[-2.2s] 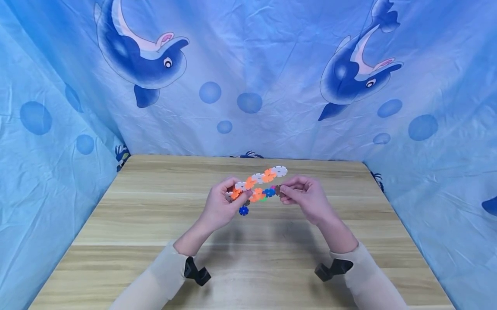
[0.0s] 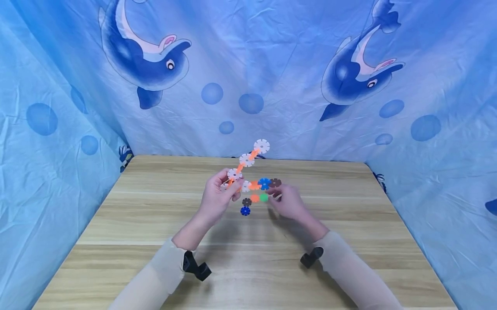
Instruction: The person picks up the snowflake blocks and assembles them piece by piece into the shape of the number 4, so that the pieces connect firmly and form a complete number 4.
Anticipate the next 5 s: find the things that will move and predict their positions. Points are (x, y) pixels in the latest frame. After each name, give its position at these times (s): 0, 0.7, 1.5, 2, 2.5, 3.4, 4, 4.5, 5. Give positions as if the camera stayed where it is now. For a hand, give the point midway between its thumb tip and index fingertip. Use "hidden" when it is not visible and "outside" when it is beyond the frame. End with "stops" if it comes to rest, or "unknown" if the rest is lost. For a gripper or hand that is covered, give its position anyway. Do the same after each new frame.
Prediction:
white and orange snowflake block assembly: (247, 174) (248, 176) (250, 179) (250, 179) (249, 177) (250, 178) (251, 177) (256, 189) (254, 196)
brown snowflake block: (275, 183) (276, 184) (277, 189) (276, 188) (276, 186) (274, 187) (276, 185) (283, 178) (277, 176)
green snowflake block: (264, 198) (268, 202) (272, 196) (287, 184) (290, 185) (284, 184) (286, 183) (293, 171) (284, 169)
left hand: (239, 180) (234, 178) (237, 181) (237, 181) (237, 179) (237, 181) (238, 179) (244, 185) (255, 195)
right hand: (263, 197) (260, 204) (267, 196) (282, 182) (285, 184) (280, 185) (280, 184) (286, 169) (277, 167)

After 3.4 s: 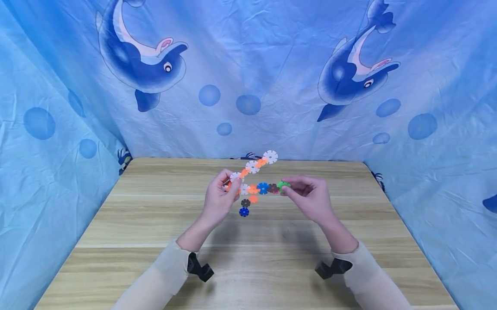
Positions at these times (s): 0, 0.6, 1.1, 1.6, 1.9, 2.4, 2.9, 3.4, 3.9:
white and orange snowflake block assembly: (248, 179) (250, 178) (255, 190) (254, 197) (255, 199) (256, 200) (249, 194) stops
brown snowflake block: (273, 188) (275, 186) (282, 178) (276, 177) (274, 176) (271, 177) (264, 172) (264, 174) (261, 169)
green snowflake block: (283, 185) (284, 184) (290, 171) (281, 169) (277, 168) (272, 168) (264, 162) (265, 166) (262, 160)
left hand: (236, 182) (237, 181) (243, 186) (254, 196) (257, 199) (261, 199) (257, 195) stops
right hand: (279, 186) (279, 184) (285, 169) (276, 168) (272, 167) (268, 167) (276, 166) (273, 185) (272, 193)

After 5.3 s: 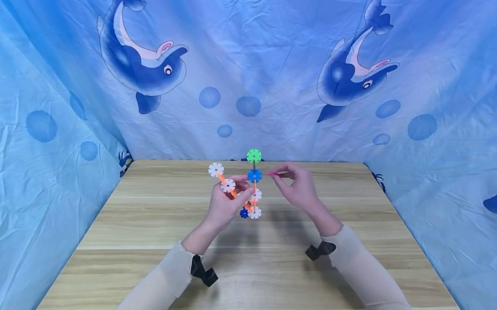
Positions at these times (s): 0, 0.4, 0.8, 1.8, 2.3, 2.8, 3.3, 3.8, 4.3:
white and orange snowflake block assembly: (243, 191) (243, 191) (243, 192) (242, 196) (237, 188) (230, 186) stops
brown snowflake block: (254, 165) (255, 166) (256, 168) (255, 177) (249, 169) (242, 166) stops
green snowflake block: (254, 156) (255, 156) (256, 158) (255, 166) (249, 159) (241, 155) stops
pink snowflake block: (273, 174) (268, 174) (266, 177) (261, 189) (260, 180) (252, 177) (254, 179) stops
orange snowflake block: hidden hidden hidden hidden (254, 200) (254, 200) (254, 200) (257, 201) (264, 203)
left hand: (248, 185) (248, 186) (249, 187) (249, 190) (243, 182) (236, 178) stops
right hand: (267, 175) (265, 178) (262, 181) (259, 193) (261, 182) (255, 190) (247, 201) (250, 204) (257, 206)

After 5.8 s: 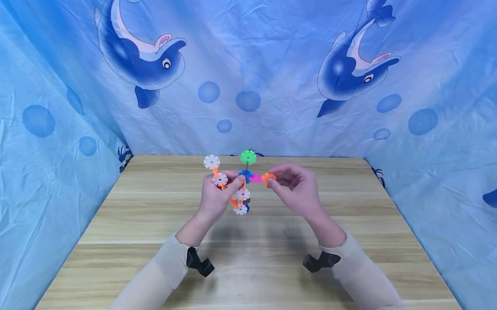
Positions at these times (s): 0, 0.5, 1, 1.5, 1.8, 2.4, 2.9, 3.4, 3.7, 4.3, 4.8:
white and orange snowflake block assembly: (234, 186) (234, 187) (236, 188) (238, 185) (238, 179) (249, 165) (244, 170) (239, 171) (242, 173) stops
brown snowflake block: (247, 167) (247, 169) (250, 171) (260, 174) (267, 172) (276, 165) (270, 175) (265, 177) stops
green snowflake block: (248, 158) (247, 159) (251, 162) (266, 168) (276, 166) (287, 162) (282, 173) (276, 177) stops
pink snowflake block: (257, 178) (256, 180) (258, 183) (263, 185) (265, 183) (268, 175) hidden hidden hidden hidden hidden
orange snowflake block: (269, 179) (267, 181) (266, 183) (272, 185) (272, 185) (269, 182) (261, 189) stops
dark blue snowflake block: (247, 208) (247, 208) (247, 208) (247, 208) (247, 208) (247, 208) (247, 208) (247, 208) (247, 208) (251, 212) (260, 212)
left hand: (239, 178) (240, 182) (241, 184) (243, 181) (238, 177) (258, 189) (251, 172) (246, 178) (249, 181) stops
right hand: (265, 177) (264, 181) (263, 185) (265, 189) (265, 188) (267, 184) (257, 191) (244, 202) (237, 214) (245, 218) (253, 213)

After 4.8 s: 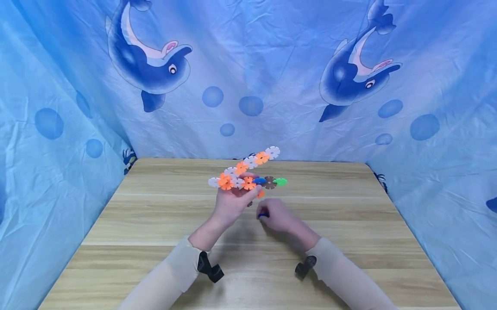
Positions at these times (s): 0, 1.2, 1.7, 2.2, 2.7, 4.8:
brown snowflake block: (269, 183) (274, 187) (276, 189) (277, 189) (274, 188) (275, 193)
green snowflake block: (281, 182) (285, 188) (287, 192) stops
dark blue snowflake block: (262, 214) (268, 173) (267, 178) (267, 179) (264, 177) (262, 183)
right hand: (255, 216) (265, 172) (264, 178) (263, 182) (262, 169) (237, 196)

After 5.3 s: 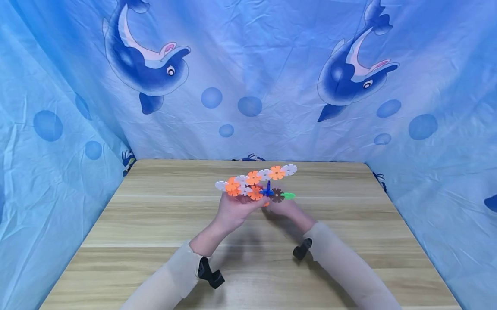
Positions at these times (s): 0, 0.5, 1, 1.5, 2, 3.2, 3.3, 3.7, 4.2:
green snowflake block: (289, 196) (288, 193) (286, 193) (284, 190) (284, 190) (281, 195) stops
orange snowflake block: (266, 204) (266, 201) (264, 201) (262, 200) (262, 200) (257, 204) stops
dark brown snowflake block: hidden (280, 180) (282, 175) (285, 174) (274, 178) (268, 178) (268, 178) (269, 183) hidden
right hand: (255, 193) (272, 183) (276, 176) (279, 173) (273, 178) (269, 178) stops

